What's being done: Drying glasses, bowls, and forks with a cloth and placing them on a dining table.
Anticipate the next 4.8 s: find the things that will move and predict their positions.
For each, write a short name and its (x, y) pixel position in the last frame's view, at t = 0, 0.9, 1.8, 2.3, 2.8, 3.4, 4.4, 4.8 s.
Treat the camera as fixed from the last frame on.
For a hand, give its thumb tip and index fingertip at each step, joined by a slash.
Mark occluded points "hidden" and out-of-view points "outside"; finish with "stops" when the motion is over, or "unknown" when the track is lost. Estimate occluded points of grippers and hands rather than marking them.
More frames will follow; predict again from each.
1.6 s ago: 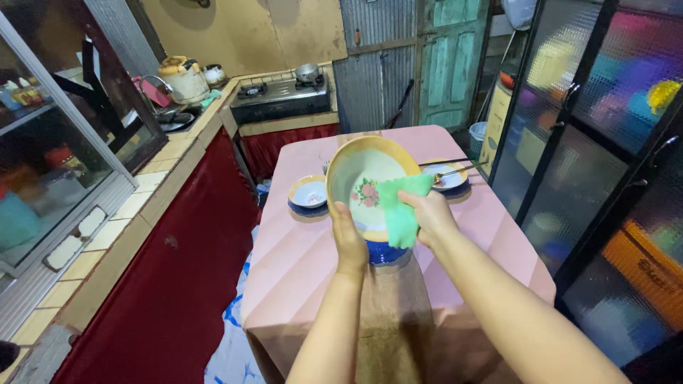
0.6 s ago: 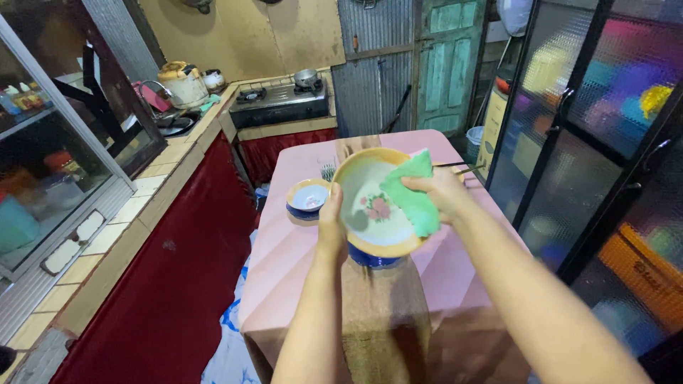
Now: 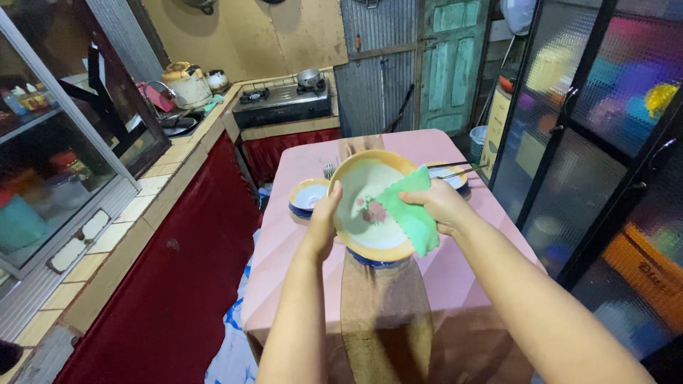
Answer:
floral bowl with yellow rim: (379, 205) (382, 193) (374, 203) (360, 202) (364, 206) (359, 201) (364, 202) (385, 212)
green and pink cloth: (412, 208) (416, 196) (393, 185) (380, 206) (391, 209) (391, 203) (375, 210) (366, 169)
left hand: (337, 186)/(353, 186) (340, 196)/(350, 179) (334, 194)/(347, 184) (324, 193)/(335, 181) (321, 192)/(332, 187) (320, 199)/(330, 186) (325, 200)/(336, 188) (340, 201)/(346, 182)
right hand: (402, 196)/(396, 190) (412, 178)/(407, 175) (381, 225)/(383, 188) (393, 258)/(368, 208) (406, 237)/(380, 220) (402, 227)/(374, 214) (367, 243)/(367, 215) (364, 214)/(353, 174)

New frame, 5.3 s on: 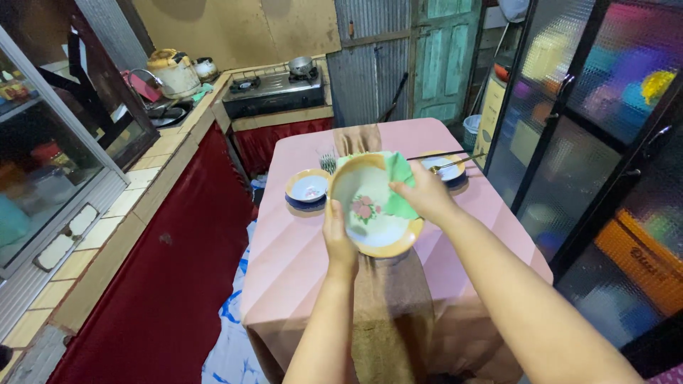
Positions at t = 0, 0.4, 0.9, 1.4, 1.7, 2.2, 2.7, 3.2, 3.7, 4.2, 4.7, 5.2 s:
floral bowl with yellow rim: (375, 205) (372, 203) (380, 204) (388, 196) (384, 201) (370, 191) (373, 196) (367, 193) (369, 190) (386, 196) (370, 188) (375, 191)
green and pink cloth: (399, 186) (401, 200) (409, 195) (418, 175) (411, 173) (399, 213) (398, 173) (377, 217) (403, 191) (416, 170) (401, 207) (408, 205)
left hand: (333, 202)/(343, 186) (333, 199)/(340, 182) (341, 198)/(349, 180) (340, 177)/(354, 170) (339, 180)/(351, 173) (330, 191)/(341, 175) (330, 190)/(346, 179) (319, 190)/(337, 181) (330, 190)/(344, 177) (346, 186)/(354, 179) (342, 196)/(333, 183) (345, 198)/(342, 182)
right hand: (391, 186)/(400, 169) (394, 192)/(402, 181) (401, 192)/(403, 182) (413, 174)/(418, 164) (401, 175)/(404, 166) (395, 206)/(391, 196) (383, 194)/(410, 151) (379, 230)/(365, 209) (400, 194)/(407, 181) (411, 172)/(416, 172) (394, 208)/(391, 212) (404, 203)/(399, 207)

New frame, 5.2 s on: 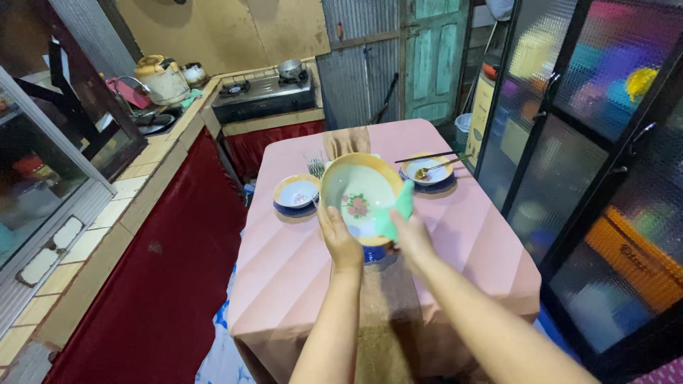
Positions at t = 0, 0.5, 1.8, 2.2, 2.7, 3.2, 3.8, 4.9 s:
floral bowl with yellow rim: (362, 198) (378, 217) (363, 211) (373, 221) (370, 236) (364, 246) stops
green and pink cloth: (396, 211) (406, 202) (410, 209) (419, 211) (409, 226) (402, 236) (400, 241) (397, 240)
left hand: (331, 208)/(328, 190) (338, 213)/(348, 208) (326, 216)/(331, 205) (338, 231)/(348, 242) (346, 251)/(344, 248) (344, 261)/(340, 259) (342, 265)/(337, 259) (343, 259)/(334, 253)
right hand: (391, 209)/(388, 213) (403, 204)/(405, 201) (396, 221)/(393, 219) (407, 223)/(406, 221) (400, 235)/(399, 233) (396, 249)/(392, 244) (392, 253)/(391, 248) (393, 240)/(392, 238)

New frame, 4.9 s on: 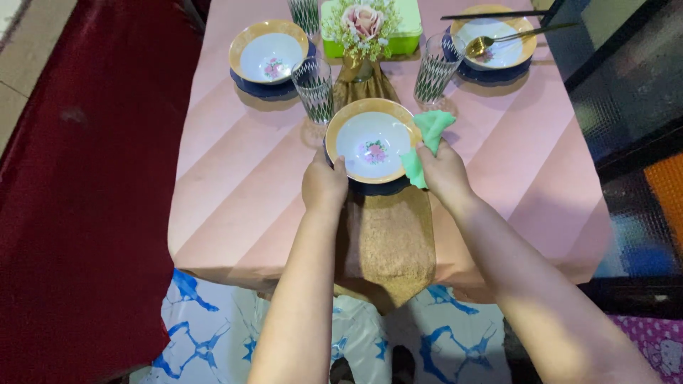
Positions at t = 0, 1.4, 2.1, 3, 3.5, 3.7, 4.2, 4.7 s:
green and pink cloth: (426, 142) hidden hidden hidden outside outside outside outside

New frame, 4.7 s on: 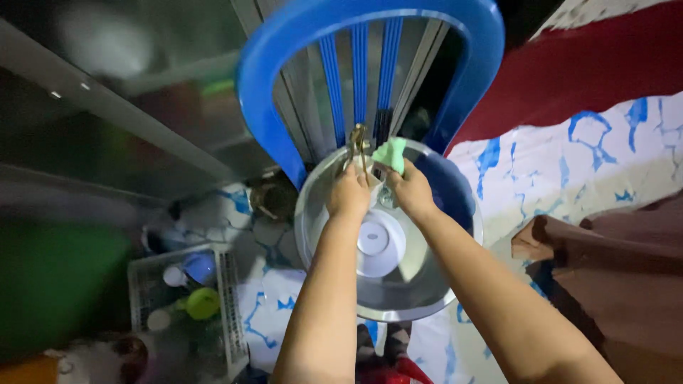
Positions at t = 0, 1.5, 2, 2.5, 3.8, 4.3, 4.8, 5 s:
green and pink cloth: (391, 156) (388, 185) (483, 148) outside hidden hidden hidden hidden
gold fork: hidden (373, 166) (444, 124) outside hidden hidden hidden hidden
left hand: (363, 174)/(354, 165) (369, 180)/(365, 172) (435, 147)/(445, 141) outside unknown
right hand: (391, 172)/(390, 162) (384, 190)/(377, 171) (486, 141)/(462, 128) unknown

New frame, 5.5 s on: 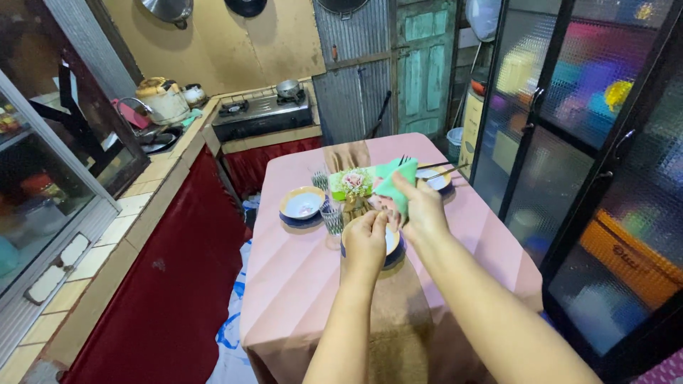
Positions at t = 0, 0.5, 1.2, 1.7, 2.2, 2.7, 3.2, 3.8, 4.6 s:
green and pink cloth: (392, 188) (408, 171) (405, 171) (406, 172) (399, 194) (401, 187) (401, 183) (402, 181) (396, 185)
gold fork: (394, 189) (398, 193) (398, 196) (399, 196) (399, 187) (401, 184) (401, 179) (401, 176) (403, 158)
left hand: (384, 214)/(384, 216) (386, 214)/(390, 220) (390, 210)/(393, 215) (390, 213)/(394, 219) (389, 214)/(391, 212) (386, 210)/(388, 210) (385, 207)/(387, 205) (392, 208)/(397, 207) (391, 208)/(399, 219)
right hand: (402, 169)/(395, 169) (411, 151)/(399, 162) (403, 181)/(408, 167) (401, 175)/(402, 167) (408, 175)/(401, 172) (408, 165)/(397, 172) (410, 159)/(399, 162) (407, 158)/(401, 161) (403, 164)/(400, 171)

